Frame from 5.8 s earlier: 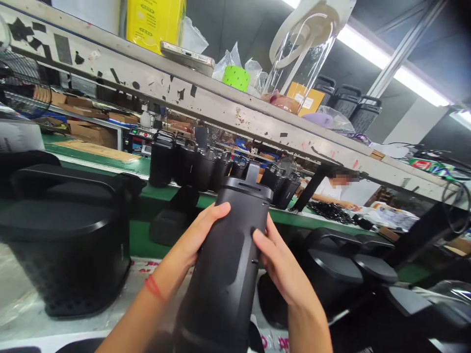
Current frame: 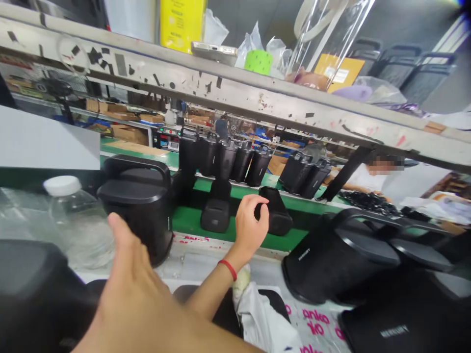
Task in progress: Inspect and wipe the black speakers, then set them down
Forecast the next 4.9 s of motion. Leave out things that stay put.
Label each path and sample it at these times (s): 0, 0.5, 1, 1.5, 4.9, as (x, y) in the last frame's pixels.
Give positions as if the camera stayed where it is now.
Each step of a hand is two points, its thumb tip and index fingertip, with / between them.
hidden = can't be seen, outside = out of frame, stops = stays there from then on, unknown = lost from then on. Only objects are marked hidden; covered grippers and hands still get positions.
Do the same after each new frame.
black speaker with handle: (37, 299) (164, 264) (286, 230) (270, 220) (239, 212)
left hand: (267, 203)/(268, 204) (257, 197)/(256, 200) (244, 169)/(261, 177) (261, 191)/(264, 175) (220, 172)/(238, 176)

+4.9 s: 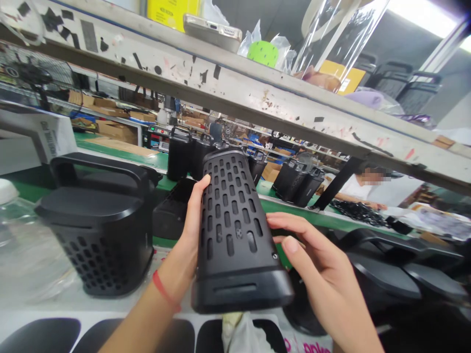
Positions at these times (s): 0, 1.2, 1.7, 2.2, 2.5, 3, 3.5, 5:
black speaker with handle: (235, 230) (271, 229) (289, 237) (264, 252) (245, 258) (270, 240) (283, 238) (253, 340)
white wiping cloth: (249, 337) (249, 337) (249, 337) hidden hidden hidden hidden (329, 343)
left hand: (213, 179)/(235, 185) (273, 218)/(278, 203) (281, 225)/(285, 206) (242, 183)/(246, 197) (250, 197)/(251, 203) (275, 262)/(262, 195) unknown
right hand: (281, 236)/(269, 224) (291, 207)/(266, 206) unknown

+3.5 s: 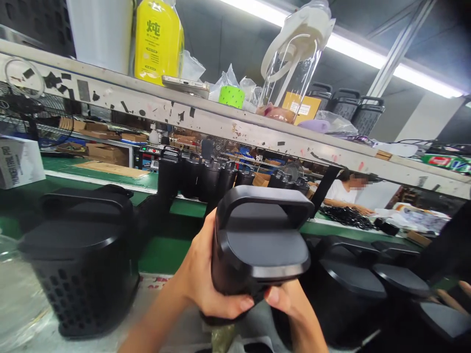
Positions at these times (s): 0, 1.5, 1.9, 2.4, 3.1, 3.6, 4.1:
black speaker with handle: (254, 253) outside outside outside outside outside outside
white wiping cloth: hidden (296, 352) outside outside outside outside outside
right hand: (264, 293)/(238, 243) outside/(294, 325) outside/(270, 326) outside outside/(263, 341) outside/(339, 352) outside

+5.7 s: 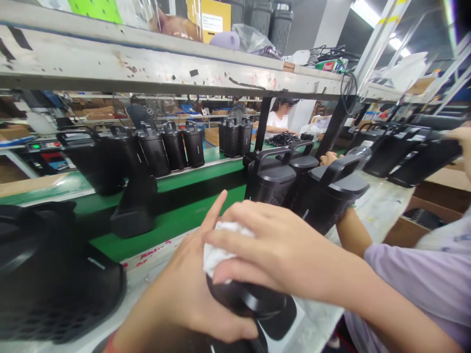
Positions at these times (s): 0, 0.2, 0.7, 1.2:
black speaker with handle: (239, 289) (239, 279) (215, 255) (215, 269)
white wiping cloth: (223, 250) (245, 236) (243, 292) (222, 224)
left hand: (251, 331)/(220, 194) (251, 324)/(221, 194) (215, 269)/(198, 181) (209, 299)/(196, 184)
right hand: (210, 283)/(206, 244) (242, 247)/(227, 225) (240, 259)/(225, 257) (214, 226)/(210, 223)

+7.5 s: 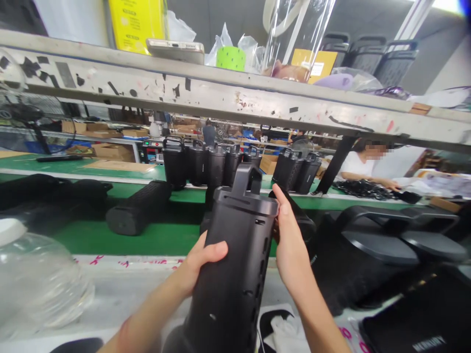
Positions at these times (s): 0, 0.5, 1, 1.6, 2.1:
black speaker with handle: (230, 270) (226, 264) (215, 244) (212, 246) (216, 247)
right hand: (283, 201)/(273, 185) (240, 213)/(257, 189) (205, 279)/(248, 203) (207, 278)/(248, 207) (219, 237)/(238, 204)

